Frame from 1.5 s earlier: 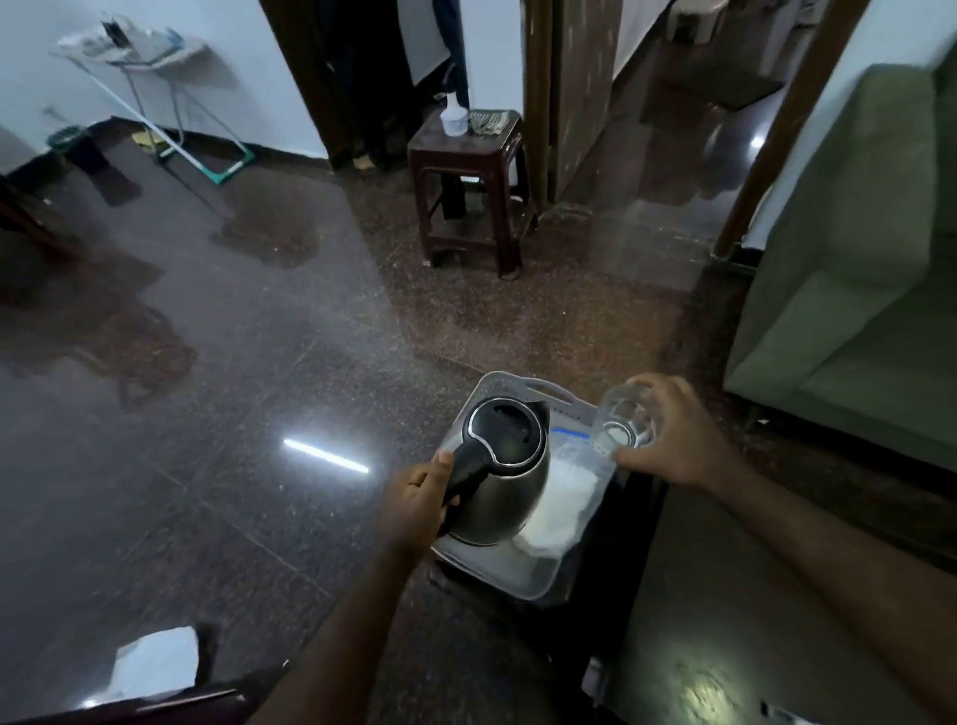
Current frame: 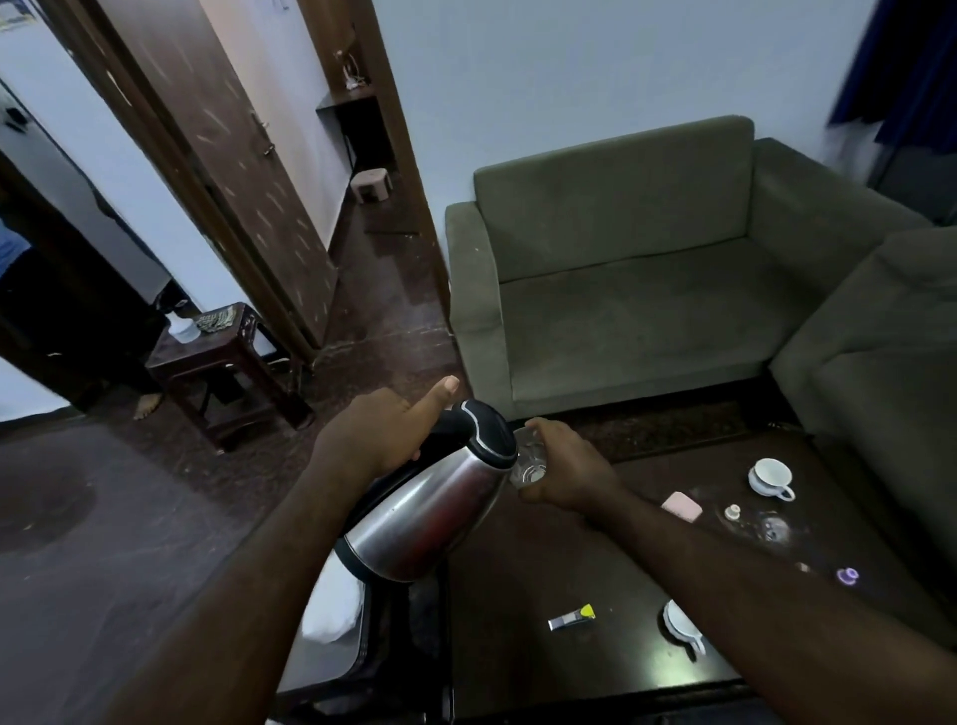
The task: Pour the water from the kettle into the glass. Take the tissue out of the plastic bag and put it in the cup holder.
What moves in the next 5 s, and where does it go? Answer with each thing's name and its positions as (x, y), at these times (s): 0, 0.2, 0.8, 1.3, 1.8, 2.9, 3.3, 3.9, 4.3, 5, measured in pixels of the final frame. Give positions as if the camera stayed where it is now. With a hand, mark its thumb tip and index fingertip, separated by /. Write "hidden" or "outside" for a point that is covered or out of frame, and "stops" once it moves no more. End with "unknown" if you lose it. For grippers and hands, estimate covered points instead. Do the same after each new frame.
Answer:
steel electric kettle: (431, 501) (439, 496) (438, 487) (430, 490) (429, 494) (455, 505) (469, 489) (480, 503) (484, 508) (484, 513)
clear drinking glass: (528, 457) (534, 460) (546, 461) (551, 470) (552, 478) (547, 476) (550, 497) (540, 512) (545, 515) (549, 519)
left hand: (454, 378)/(419, 457) (473, 376)/(425, 450) (485, 364)/(428, 429) (485, 366)/(419, 431) (486, 372)/(419, 432) (394, 427)/(411, 494) (414, 483)/(447, 515) (446, 517)/(475, 534) (458, 527)/(491, 540) (373, 542)/(371, 539)
right hand: (516, 494)/(526, 426) (521, 492)/(530, 430) (540, 498)/(551, 433) (544, 506)/(555, 443) (546, 518)/(555, 453) (536, 513)/(548, 449) (542, 524)/(554, 477) (534, 533)/(542, 493) (539, 536)/(547, 496) (396, 546)/(389, 505)

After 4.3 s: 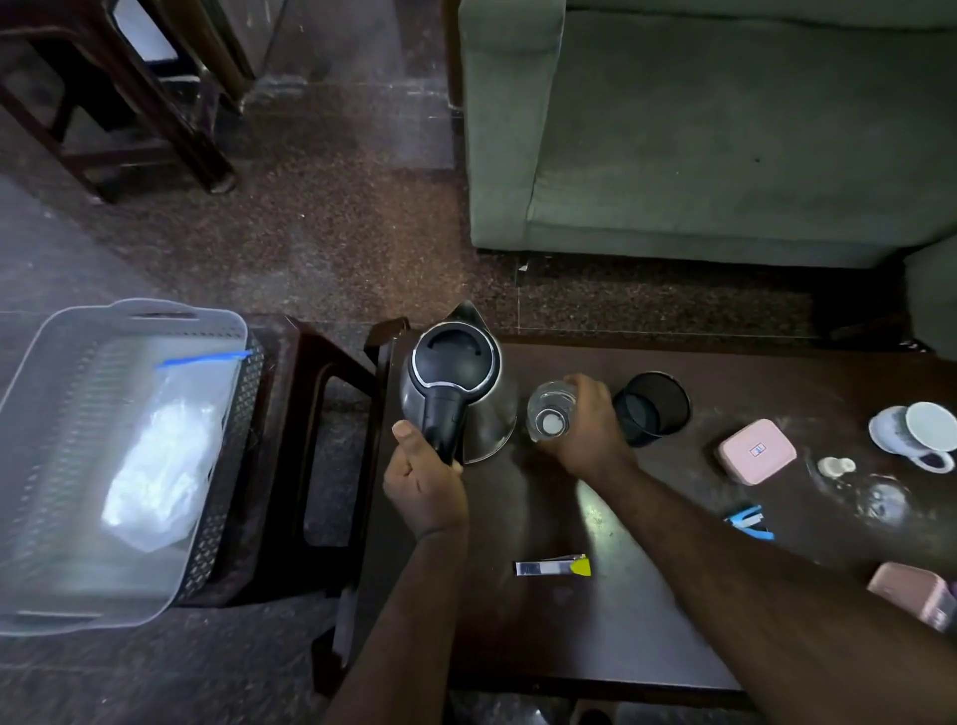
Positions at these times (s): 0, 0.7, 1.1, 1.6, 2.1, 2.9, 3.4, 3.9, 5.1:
clear zip bag with blue seal: (169, 456) (169, 456) (169, 456) (169, 456) (74, 437) (496, 377) (729, 503) (614, 541) (550, 512)
white tissue stack: (160, 475) (160, 475) (160, 475) (160, 475) (72, 451) (421, 378) (675, 491) (592, 534) (745, 521)
left hand: (397, 422)/(456, 453) (188, 433)/(192, 423) (114, 484)/(96, 466) (160, 497)/(142, 500) (100, 489)/(90, 497) (242, 365)/(284, 300) (592, 455)/(584, 424) (548, 513)/(549, 494) (632, 552)/(615, 496)
right hand: (537, 446)/(565, 384) (233, 461)/(228, 363) (148, 425)/(204, 355) (160, 414)/(170, 345) (55, 406)/(58, 394) outside/(944, 311) (847, 514)/(805, 440) (641, 526)/(636, 487) (754, 535)/(773, 508)

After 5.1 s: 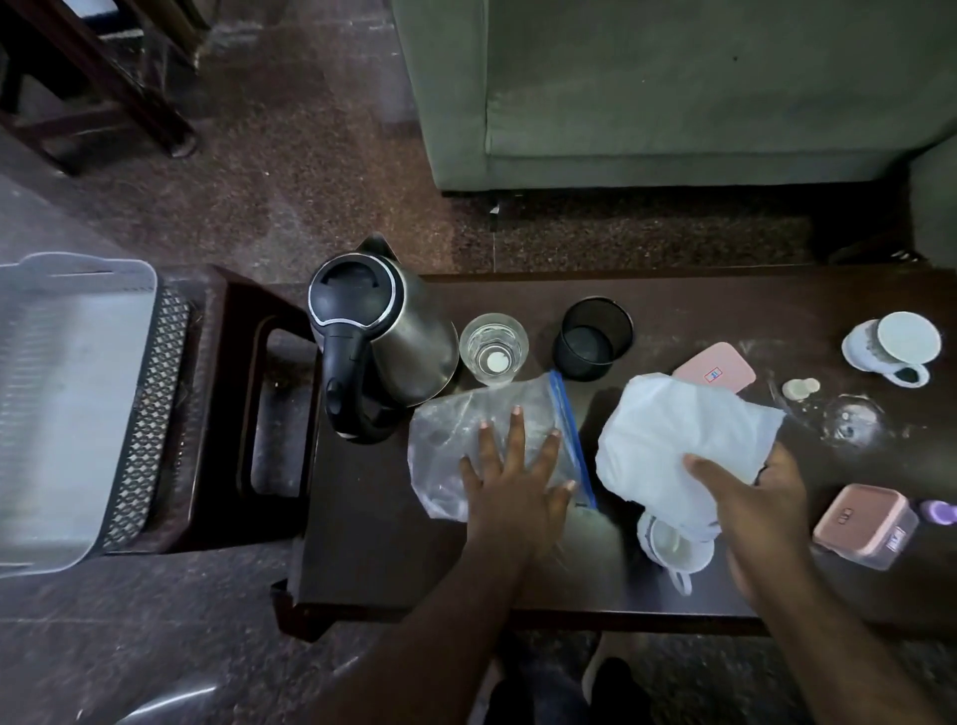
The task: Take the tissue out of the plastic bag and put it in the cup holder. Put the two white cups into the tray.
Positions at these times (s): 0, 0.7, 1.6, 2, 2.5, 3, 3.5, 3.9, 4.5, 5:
white tissue stack: (685, 445) (641, 443) (623, 413) (624, 309) (592, 321) (600, 320) stops
white cup: (676, 546) (676, 546) (676, 546) (676, 546) (676, 546) (676, 546) (676, 546) (670, 518) (795, 462) (719, 261)
white cup: (894, 345) (894, 345) (894, 345) (894, 345) (894, 345) (894, 345) (894, 345) (894, 345) (890, 344) (842, 258)
left hand: (569, 484)/(555, 430) (548, 389)/(568, 403) (546, 414)/(584, 406) (580, 370)/(584, 332) (564, 388)/(580, 347) (589, 393)/(579, 335) (719, 458)/(689, 356) (722, 592)/(700, 523) (801, 489)/(817, 440) (750, 287)/(733, 210)
right hand: (688, 458)/(712, 430) (657, 452)/(678, 408) (684, 374)/(650, 395) (653, 314)/(635, 251) (590, 323)/(601, 292) (644, 370)/(629, 343) (711, 409)/(776, 345) (802, 452)/(878, 385) (893, 360)/(890, 315) (843, 297)/(858, 233)

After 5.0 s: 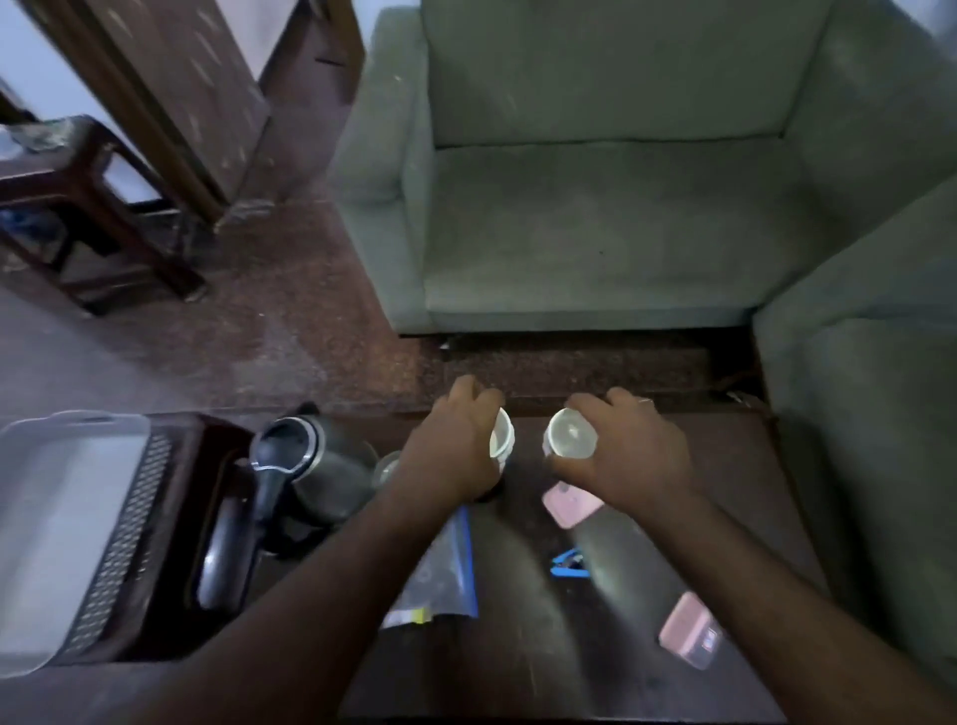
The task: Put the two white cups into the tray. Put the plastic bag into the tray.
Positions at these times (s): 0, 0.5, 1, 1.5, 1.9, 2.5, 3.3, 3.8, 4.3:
clear zip bag with blue seal: (438, 576) (438, 576) (438, 576) (438, 576) (438, 576) (412, 565) (419, 602) (396, 529) (268, 547)
white cup: (496, 437) (21, 486) outside (7, 608) outside stops
white cup: (570, 435) (58, 481) outside (27, 609) (41, 608) stops
left hand: (502, 457)/(497, 409) (16, 511)/(7, 455) outside (2, 640)/(13, 576) (37, 581)/(4, 530) (368, 554)/(382, 534) (363, 582)/(383, 517) (276, 549)/(293, 546) (37, 645)/(60, 527)
right hand: (550, 465)/(573, 421) outside/(73, 459) outside/(10, 588) outside/(44, 592) (45, 615)/(90, 529) (420, 568)/(450, 523) (417, 596)/(417, 585) (421, 592)/(435, 538) (276, 605)/(260, 458)

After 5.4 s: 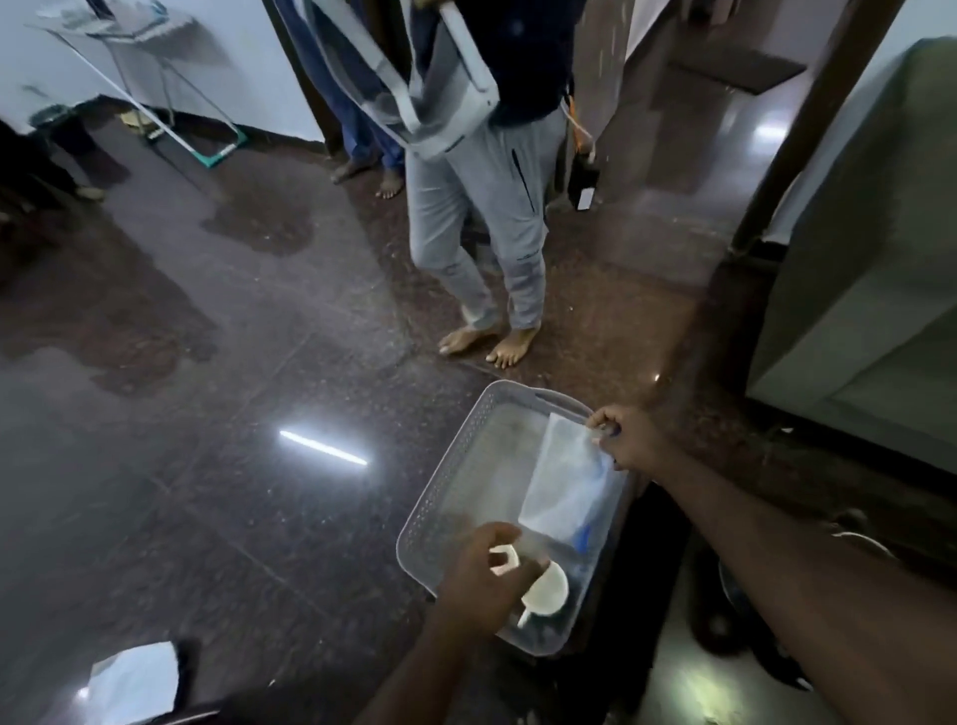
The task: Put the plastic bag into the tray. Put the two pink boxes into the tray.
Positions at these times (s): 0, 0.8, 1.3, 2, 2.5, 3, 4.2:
left hand: (544, 569)/(523, 542) (663, 530)/(642, 502) outside unknown
right hand: (601, 442)/(597, 435) (683, 510)/(703, 455) outside unknown

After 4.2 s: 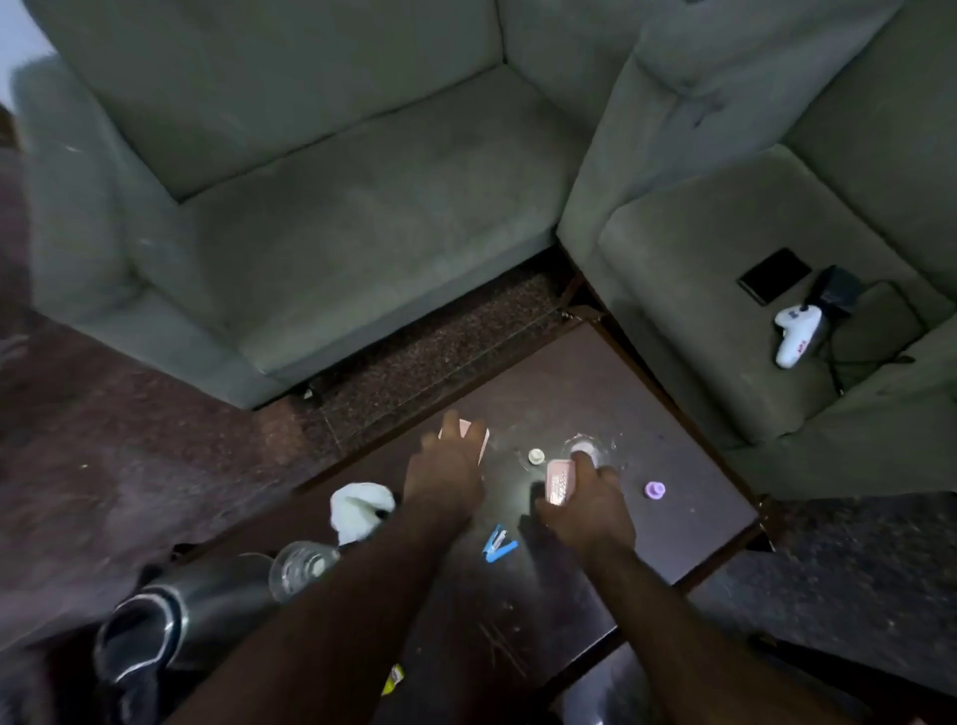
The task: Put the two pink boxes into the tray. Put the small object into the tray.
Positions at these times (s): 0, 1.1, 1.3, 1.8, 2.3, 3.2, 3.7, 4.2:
pink lidded box: (467, 438) outside outside outside outside outside hidden hidden
pink lidded box: (562, 481) outside outside outside outside outside hidden hidden
small tube with yellow cap: (393, 679) (393, 679) (393, 679) (393, 679) (393, 679) (393, 679) (393, 679) (438, 638)
small blue stapler: (498, 544) (498, 544) (498, 544) (498, 544) (498, 544) hidden hidden (534, 571)
left hand: (481, 475)/(479, 421) outside outside outside outside outside (388, 706)/(372, 678) (438, 666)/(434, 647)
right hand: (536, 498)/(571, 458) outside outside outside outside outside/(363, 663) (490, 595)/(481, 543) (537, 585)/(541, 569)

